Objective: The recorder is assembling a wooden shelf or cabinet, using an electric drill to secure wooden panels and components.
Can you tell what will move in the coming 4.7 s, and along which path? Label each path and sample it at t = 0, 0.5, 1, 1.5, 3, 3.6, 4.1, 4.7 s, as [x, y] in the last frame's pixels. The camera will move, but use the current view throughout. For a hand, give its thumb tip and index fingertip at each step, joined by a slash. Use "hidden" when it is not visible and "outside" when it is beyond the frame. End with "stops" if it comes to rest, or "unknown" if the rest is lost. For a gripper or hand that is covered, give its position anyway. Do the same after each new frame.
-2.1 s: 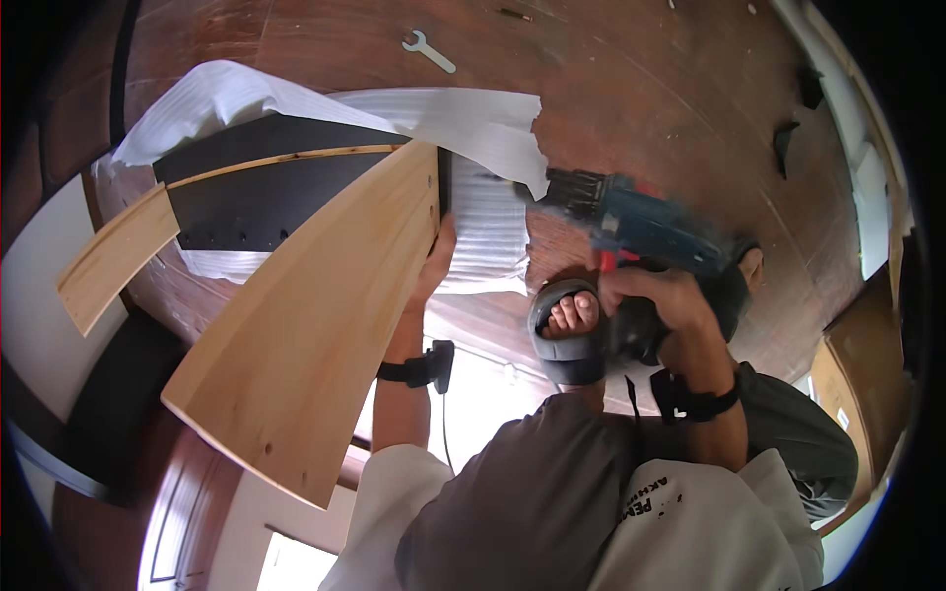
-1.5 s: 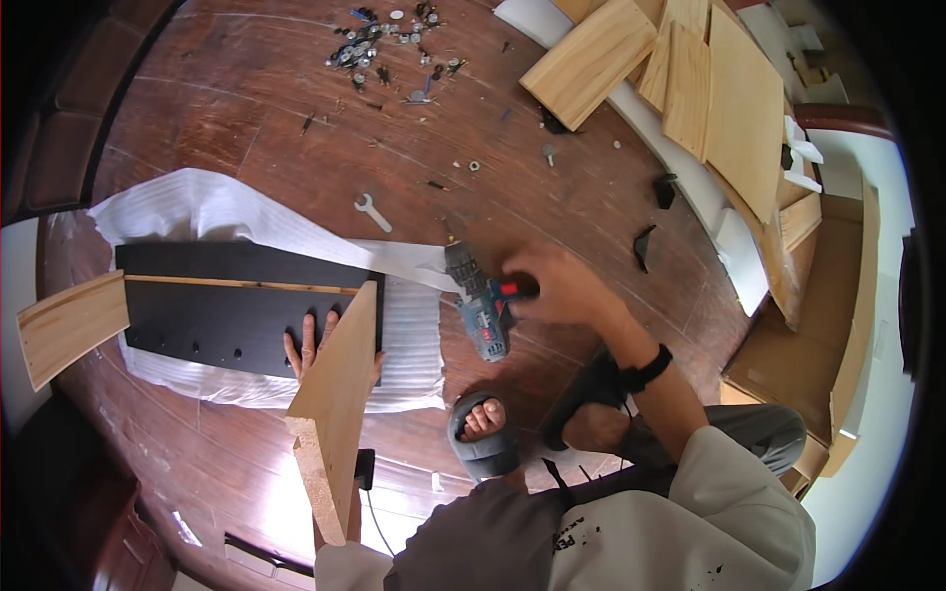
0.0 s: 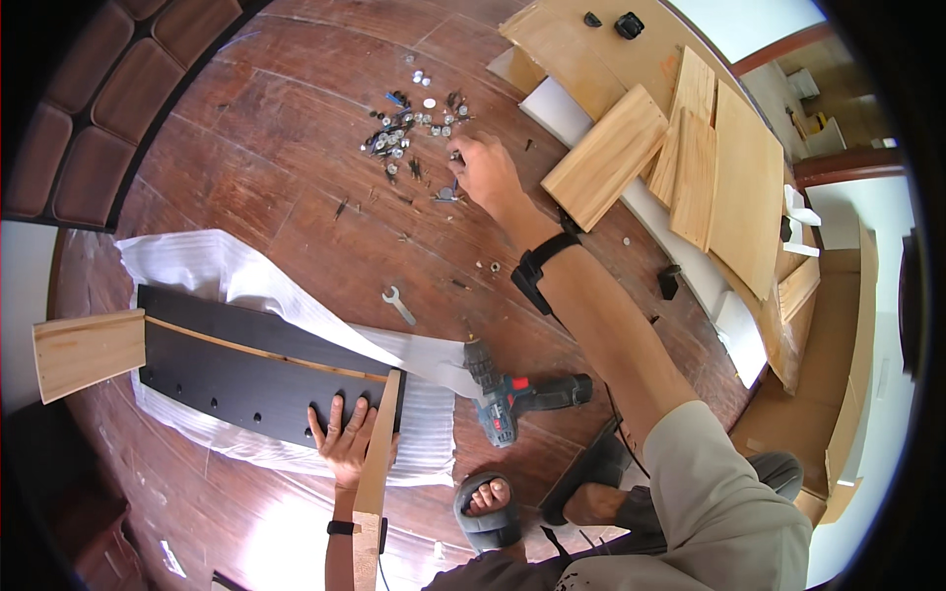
teal cordless drill: [500, 399] [500, 399] [500, 399] [500, 399] [496, 394] [498, 465] [502, 451] [495, 452]
small metal screw: [455, 157] [454, 157] [425, 280] [399, 422] stops
left hand: [389, 436]/[375, 408] [386, 435]/[373, 408] [383, 432]/[365, 404] [391, 430]/[371, 414] [395, 422]/[370, 405] [400, 420]/[374, 404] [396, 420]/[372, 407] [378, 429]/[368, 420]
right hand: [455, 153]/[455, 145] [454, 163]/[459, 153] [473, 378]/[467, 366] [393, 429]/[392, 414] [526, 402]/[512, 361] [478, 496]/[476, 497] [486, 486]/[474, 482] [480, 485]/[467, 484]

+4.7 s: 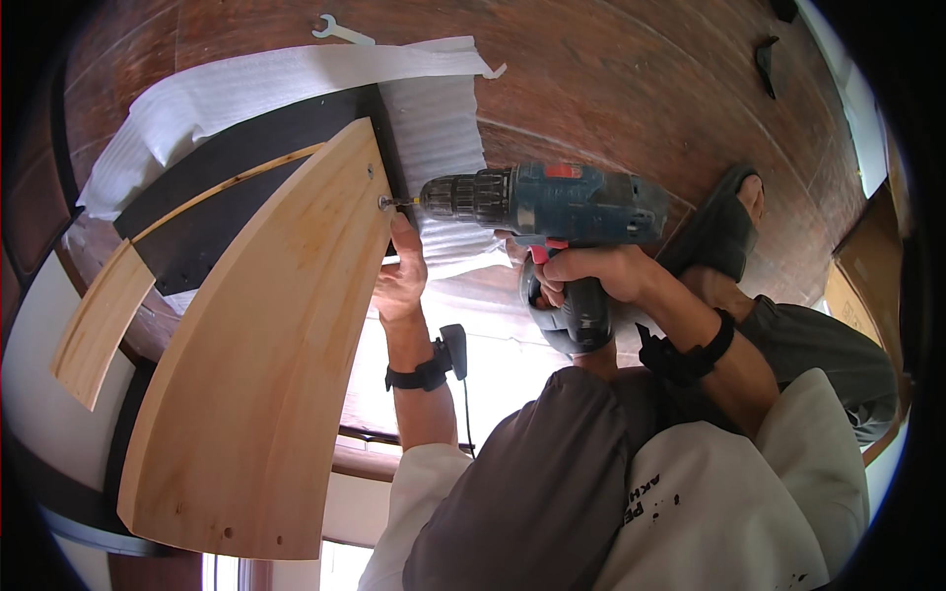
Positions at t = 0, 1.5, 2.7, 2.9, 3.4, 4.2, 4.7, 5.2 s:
teal cordless drill: [565, 214] [552, 225] [559, 214] [560, 225] [554, 201] [600, 117] [638, 50] [641, 60]
black panel with two wooden sides: [244, 195] [244, 197] [249, 206] [249, 213] [246, 214] [282, 189] stops
left hand: [390, 212]/[373, 205] [392, 209]/[388, 208] [387, 198]/[368, 148] [377, 189]/[351, 136] [401, 204]/[369, 144] [405, 192]/[367, 138] [152, 356]/[142, 367] [124, 353]/[126, 347]
right hand: [546, 271]/[528, 268] [512, 271]/[518, 274] [528, 273]/[524, 259] [518, 283]/[517, 267] [534, 261]/[520, 252] [622, 137]/[602, 93] [680, 66]/[649, 16] [373, 282]/[322, 177]

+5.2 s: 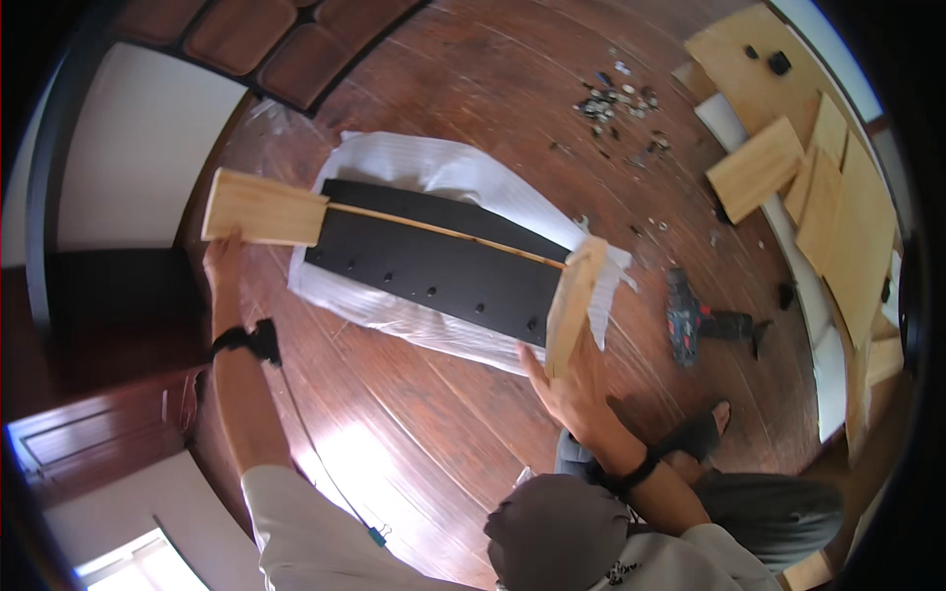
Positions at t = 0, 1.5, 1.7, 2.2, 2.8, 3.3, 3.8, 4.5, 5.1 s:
large thin wooden panel: [862, 248] [855, 248] [859, 244] hidden hidden [216, 211] [298, 195] [268, 247] [273, 247]
left hand: [241, 224]/[241, 224] [459, 364]/[457, 356] [496, 346]/[495, 340] [433, 425]/[432, 408] [99, 390]/[80, 369] [173, 370]/[181, 365] [202, 368]/[204, 355] [186, 375]/[181, 359] [214, 378]/[204, 360]
right hand: [531, 355]/[575, 287] [840, 324]/[843, 335] [850, 314]/[846, 326] unknown

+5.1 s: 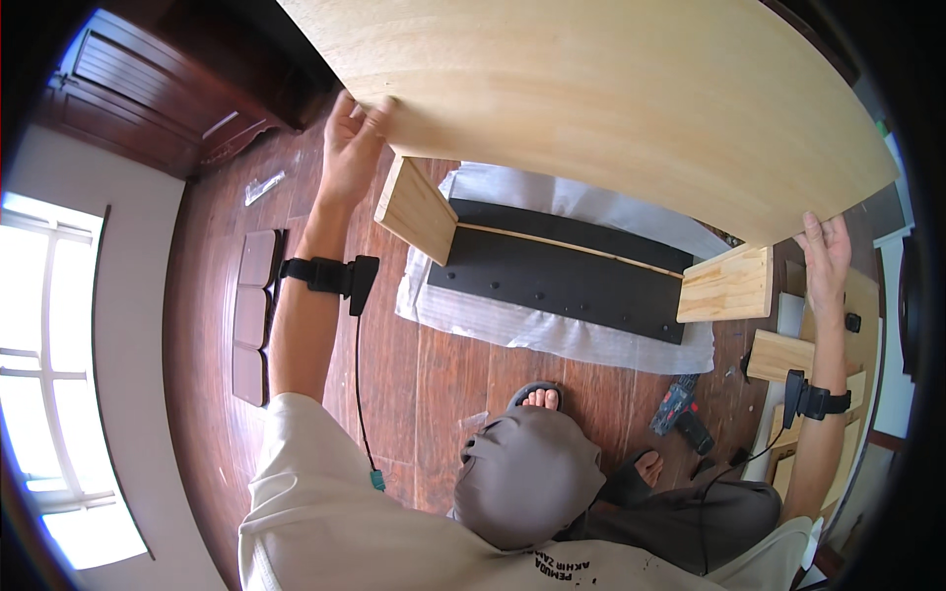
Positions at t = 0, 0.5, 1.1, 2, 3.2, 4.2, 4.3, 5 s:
large thin wooden panel: [613, 89] [611, 90] [607, 103] [640, 160] [601, 203] [597, 219] [601, 220] [610, 220]
left hand: [377, 105]/[378, 89] [401, 169]/[389, 129] [400, 152]/[398, 126] [341, 95]/[340, 70] [462, 170]/[451, 150] [470, 193]/[467, 178] [468, 191]/[465, 177] [467, 187]/[462, 171]
right hand: [810, 212]/[807, 190] [810, 215]/[807, 193] [806, 220]/[805, 200] [799, 193]/[809, 159] [752, 240]/[759, 228] [724, 251]/[728, 230] [723, 249]/[725, 229] [710, 251]/[716, 237]

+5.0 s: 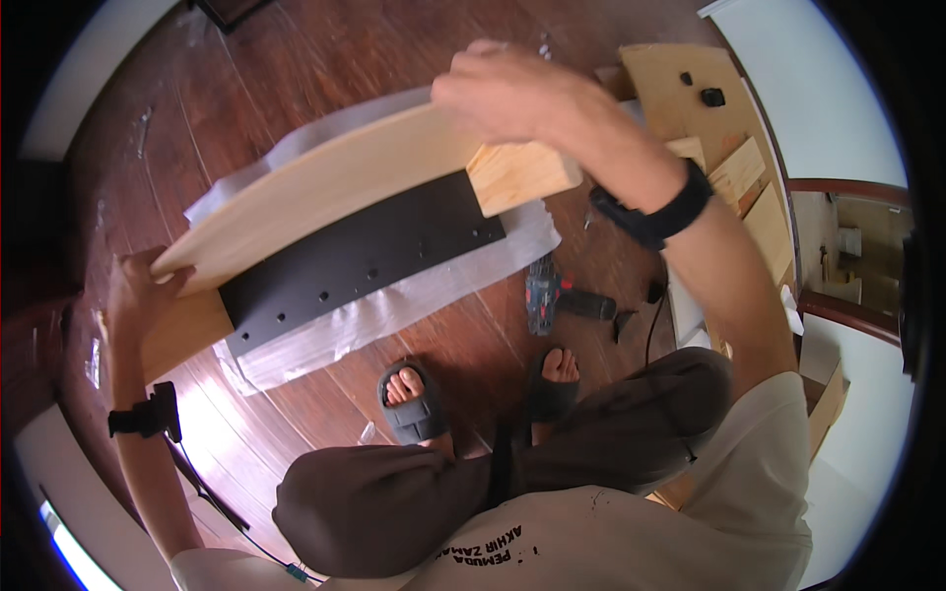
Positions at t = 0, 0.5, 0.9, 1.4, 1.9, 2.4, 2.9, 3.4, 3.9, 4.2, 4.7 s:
long grooved wooden plank: hidden [749, 367] [749, 367] [749, 367] [752, 362] [813, 304] [818, 301] [74, 205] [289, 226] [257, 228] [282, 229]
left hand: [178, 275]/[167, 260] [342, 120]/[332, 96] [464, 110]/[433, 98] [359, 63]/[358, 54] [408, 93]/[430, 48] [701, 59]/[682, 26] [745, 98]/[828, 102] unknown
right hand: [460, 135]/[461, 113] [655, 178]/[640, 139] [714, 259]/[711, 243] [693, 339]/[685, 338] [723, 369]/[713, 368] [770, 357]/[775, 337] [791, 303]/[773, 257] [617, 225]/[567, 223] [508, 161]/[480, 189] [540, 127]/[546, 104] [515, 89]/[506, 61]

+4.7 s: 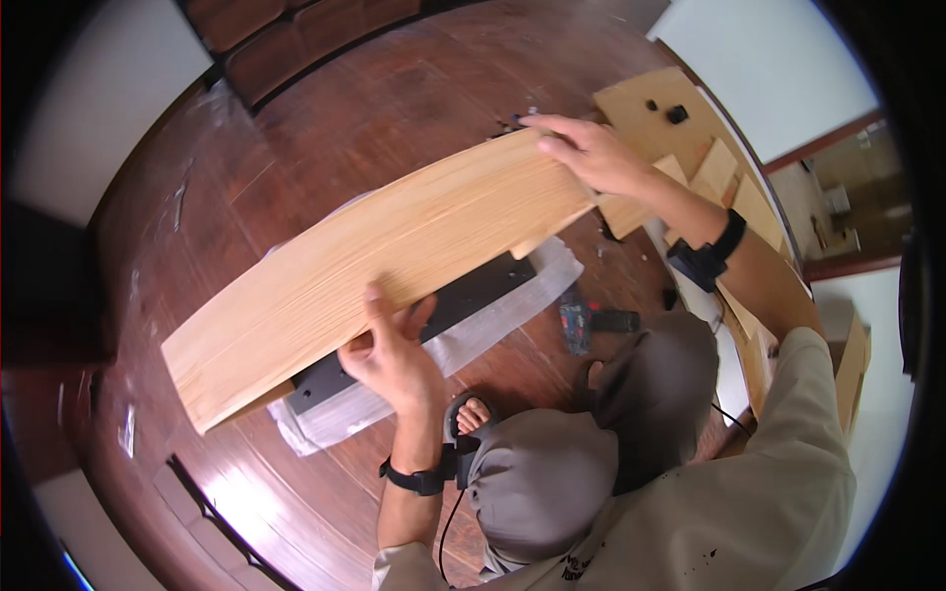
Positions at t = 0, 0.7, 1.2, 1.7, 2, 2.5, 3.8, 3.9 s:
long grooved wooden plank: [377, 266] [337, 293] [352, 281] [366, 274] [400, 262] [358, 289] [367, 282] [362, 277]
left hand: [365, 292]/[374, 285] [242, 410]/[181, 348] [253, 406]/[203, 318] [158, 357]/[169, 343] [161, 343]/[168, 347] [166, 340]/[180, 343] [272, 261]/[275, 250] [273, 260]/[275, 250]
right hand: [537, 144]/[523, 123] [547, 121]/[551, 130] [535, 133]/[543, 147] [524, 137]/[528, 142] [523, 139]/[527, 146] [477, 301]/[382, 255] [417, 298]/[339, 263] [416, 283]/[346, 243]

